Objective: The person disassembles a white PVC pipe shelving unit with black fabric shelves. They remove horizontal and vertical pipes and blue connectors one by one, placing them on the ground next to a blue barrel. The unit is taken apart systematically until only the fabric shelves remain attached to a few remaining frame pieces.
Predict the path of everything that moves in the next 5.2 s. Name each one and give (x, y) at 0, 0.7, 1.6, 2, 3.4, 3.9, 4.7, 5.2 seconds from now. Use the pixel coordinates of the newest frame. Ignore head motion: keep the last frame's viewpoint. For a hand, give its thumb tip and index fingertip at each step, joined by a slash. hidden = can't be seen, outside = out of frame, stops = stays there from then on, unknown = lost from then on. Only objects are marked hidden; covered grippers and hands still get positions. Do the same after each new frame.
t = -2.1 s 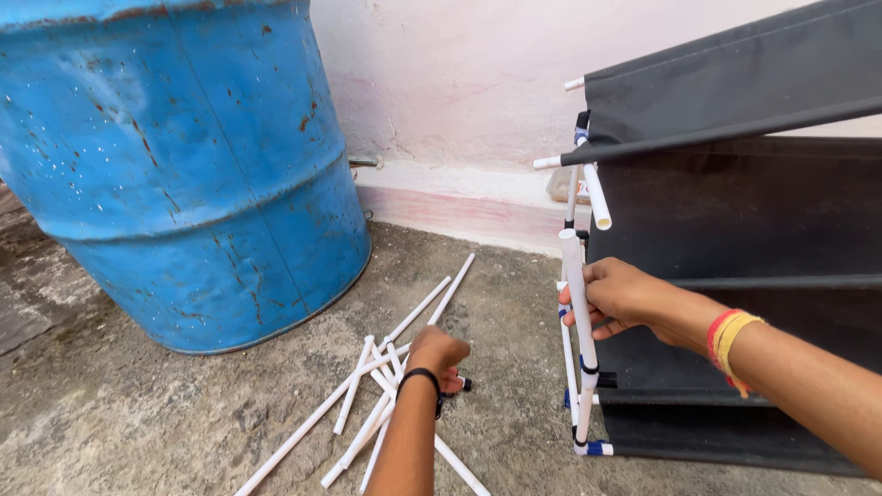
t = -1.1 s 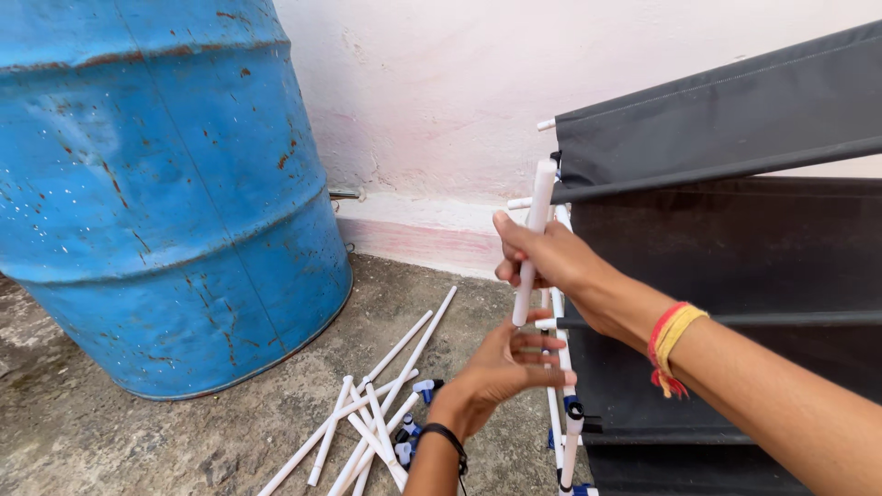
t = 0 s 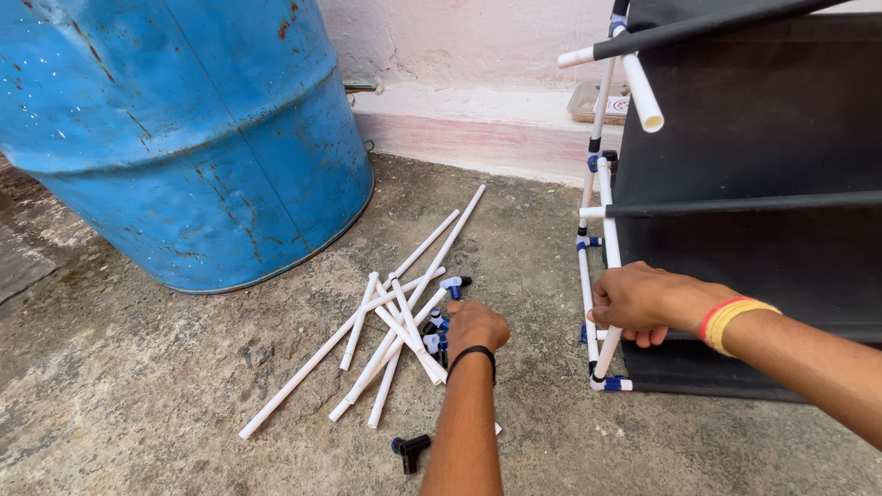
white PVC pipe: (609, 227) (614, 239) (595, 146) (477, 146) (413, 309) stops
blue, white and black pipe connector: hidden hidden (631, 214) (551, 220) (511, 306) (529, 324) (515, 355) (508, 350)
left hand: (489, 321)/(454, 313) (637, 321)/(631, 318) (625, 308)/(579, 278) (479, 143)/(491, 147) (510, 345)/(495, 318) (557, 344)/(544, 322) (515, 345)/(499, 347) (526, 327)/(515, 321)
right hand: (589, 314)/(613, 321) (596, 298)/(607, 306) (567, 191)/(573, 181) (519, 189)/(530, 155) (535, 335)/(514, 311) (542, 334)/(525, 315) (529, 366)/(509, 351) (541, 333)/(516, 325)

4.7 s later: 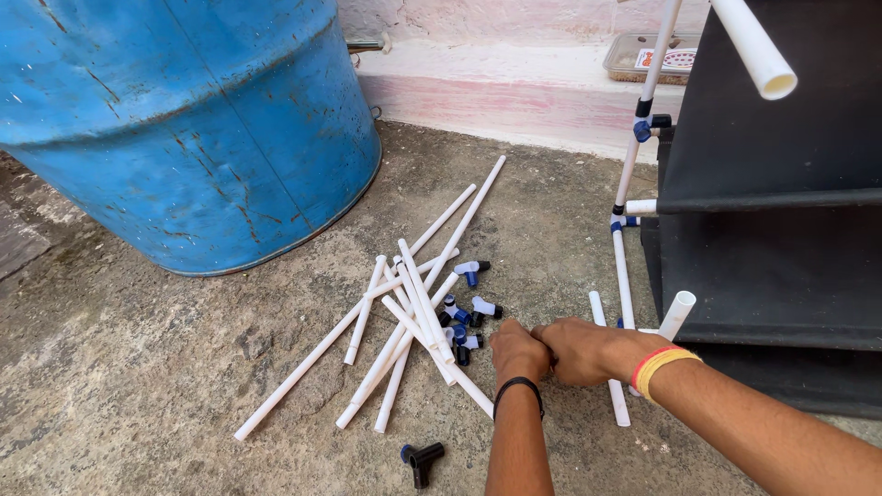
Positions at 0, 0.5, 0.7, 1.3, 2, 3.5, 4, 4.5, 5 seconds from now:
short white PVC pipe: (671, 325) (671, 325) (671, 325) (678, 327) (667, 308) (524, 315) (524, 315) hidden hidden
left hand: (543, 338)/(524, 338) (558, 319)/(544, 311) (600, 320)/(584, 297) (643, 347)/(628, 355) (640, 384)/(630, 367) (531, 368)/(496, 339) (624, 191)/(553, 163) outside (651, 48)/(619, 50)
right hand: (562, 365)/(537, 346) (580, 330)/(549, 318) (600, 301)/(570, 296) (673, 377)/(683, 362) (655, 361)/(676, 354) (640, 363)/(618, 339) (653, 216)/(635, 193) outside outside

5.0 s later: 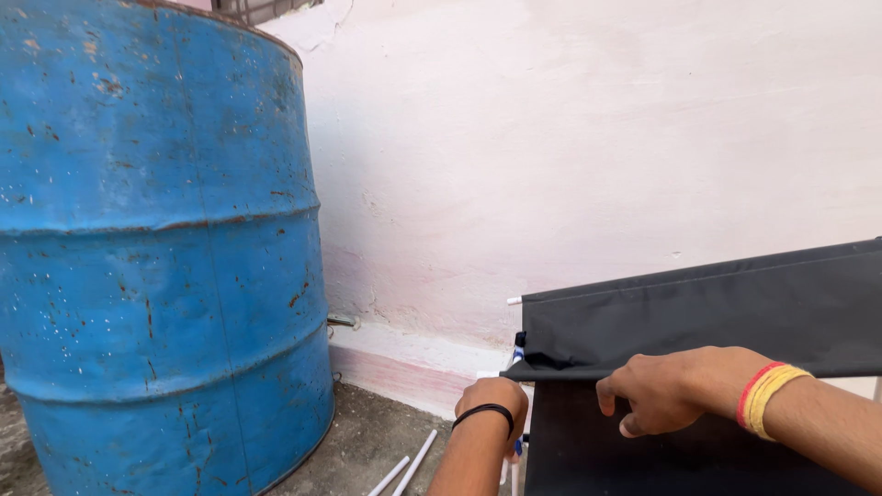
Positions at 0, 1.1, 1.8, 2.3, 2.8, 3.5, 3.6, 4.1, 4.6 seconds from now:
black fabric shelf with rods: (710, 317) (666, 373) (769, 359) (765, 349) (775, 315) outside stops
left hand: (511, 452)/(501, 440) (542, 418)/(526, 385) (576, 360)/(568, 331) (855, 414)/(864, 388) (760, 374)/(767, 362) outside outside outside outside
right hand: (627, 432)/(612, 411) (549, 409)/(527, 375) (683, 321)/(677, 319) outside outside outside outside outside outside

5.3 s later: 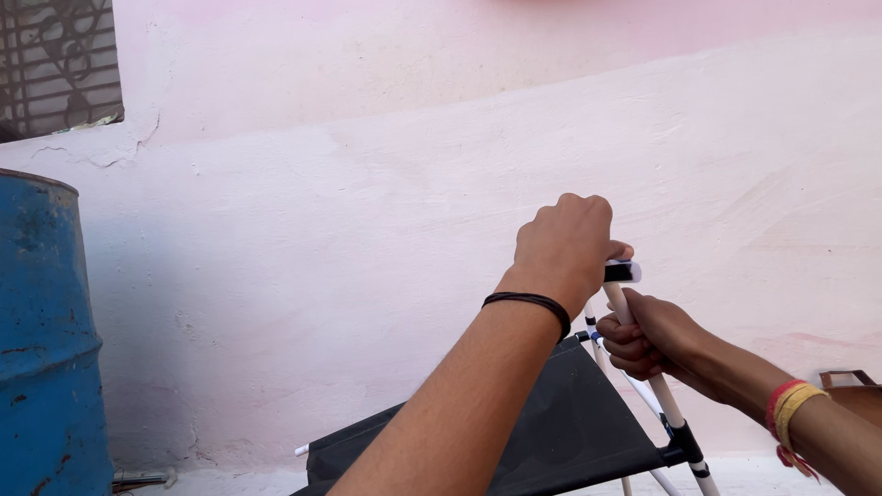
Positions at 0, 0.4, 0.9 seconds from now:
blue, white and black corner connector: (617, 267) (619, 263) (509, 199)
left hand: (629, 250)/(591, 261) (654, 293)/(638, 272) (536, 215)/(528, 232)

